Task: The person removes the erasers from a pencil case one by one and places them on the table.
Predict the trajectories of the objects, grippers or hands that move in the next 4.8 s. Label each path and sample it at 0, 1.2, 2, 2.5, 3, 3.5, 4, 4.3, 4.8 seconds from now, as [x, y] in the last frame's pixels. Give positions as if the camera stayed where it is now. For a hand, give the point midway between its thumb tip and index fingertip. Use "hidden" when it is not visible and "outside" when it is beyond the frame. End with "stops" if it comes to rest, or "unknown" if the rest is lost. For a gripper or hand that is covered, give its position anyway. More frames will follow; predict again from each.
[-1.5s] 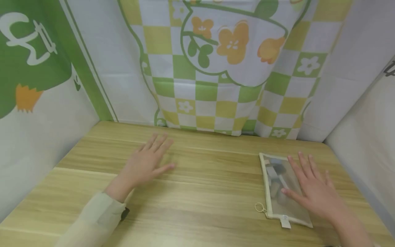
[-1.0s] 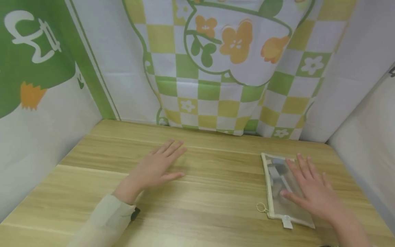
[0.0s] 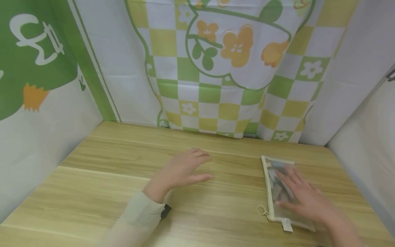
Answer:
left hand: [207, 167] [242, 188] [251, 199] [255, 204] [253, 206] [252, 207] [250, 203] stops
right hand: [268, 184] [270, 191] [270, 192] [269, 193] [269, 193] [268, 195] [266, 200] [264, 196] [263, 195]

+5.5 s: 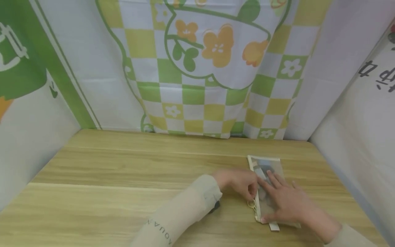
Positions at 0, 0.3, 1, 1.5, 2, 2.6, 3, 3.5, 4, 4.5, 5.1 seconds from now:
translucent mesh pencil case: [273, 191] [273, 191] [273, 191] [273, 191] [272, 193] [272, 195] [272, 196] [270, 198] stops
left hand: [242, 196] [240, 190] [241, 183] [240, 181] [238, 177] [236, 175] [234, 169] [230, 164] [229, 161] stops
right hand: [251, 196] [250, 195] [250, 194] [250, 195] [249, 198] [250, 200] [250, 200] [249, 204] stops

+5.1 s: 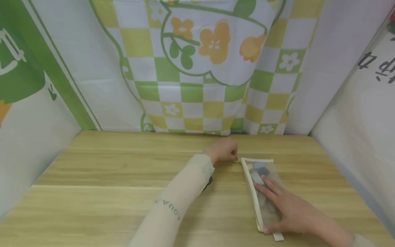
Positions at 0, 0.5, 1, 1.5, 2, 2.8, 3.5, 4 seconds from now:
translucent mesh pencil case: [270, 196] [270, 197] [270, 196] [270, 197] [271, 196] [273, 190] [277, 189] [277, 188]
left hand: [228, 156] [232, 160] [230, 176] [231, 180] [230, 180] [241, 183] [244, 179] [245, 178]
right hand: [251, 202] [248, 205] [251, 221] [246, 199] [250, 187] [262, 182] [270, 175] [273, 175]

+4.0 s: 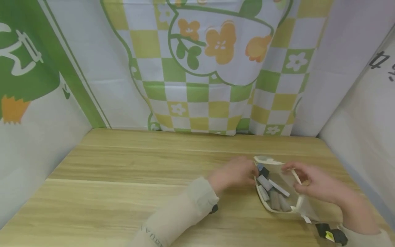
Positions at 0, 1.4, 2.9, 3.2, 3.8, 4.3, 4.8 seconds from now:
left hand: [249, 178] [246, 181] [270, 196] [271, 196] [266, 193] [264, 193] [263, 192]

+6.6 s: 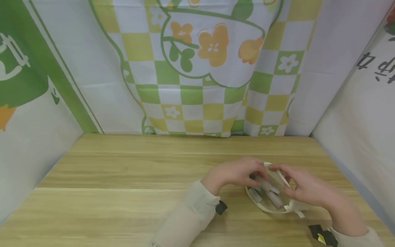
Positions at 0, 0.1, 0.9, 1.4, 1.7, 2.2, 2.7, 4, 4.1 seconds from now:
brownish-gray eraser: [264, 184] [263, 183] [249, 175] [239, 172] [233, 170] [224, 167] [215, 165] [194, 162] [194, 162]
left hand: [255, 181] [255, 181] [241, 174] [231, 171] [225, 168] [217, 166] [208, 164] [188, 160] [187, 161]

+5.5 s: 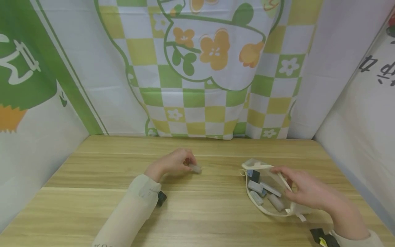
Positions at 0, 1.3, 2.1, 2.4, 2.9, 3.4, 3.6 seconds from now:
left hand: [188, 166] [186, 169] [195, 162] [202, 162] [212, 164] [220, 166] [223, 167]

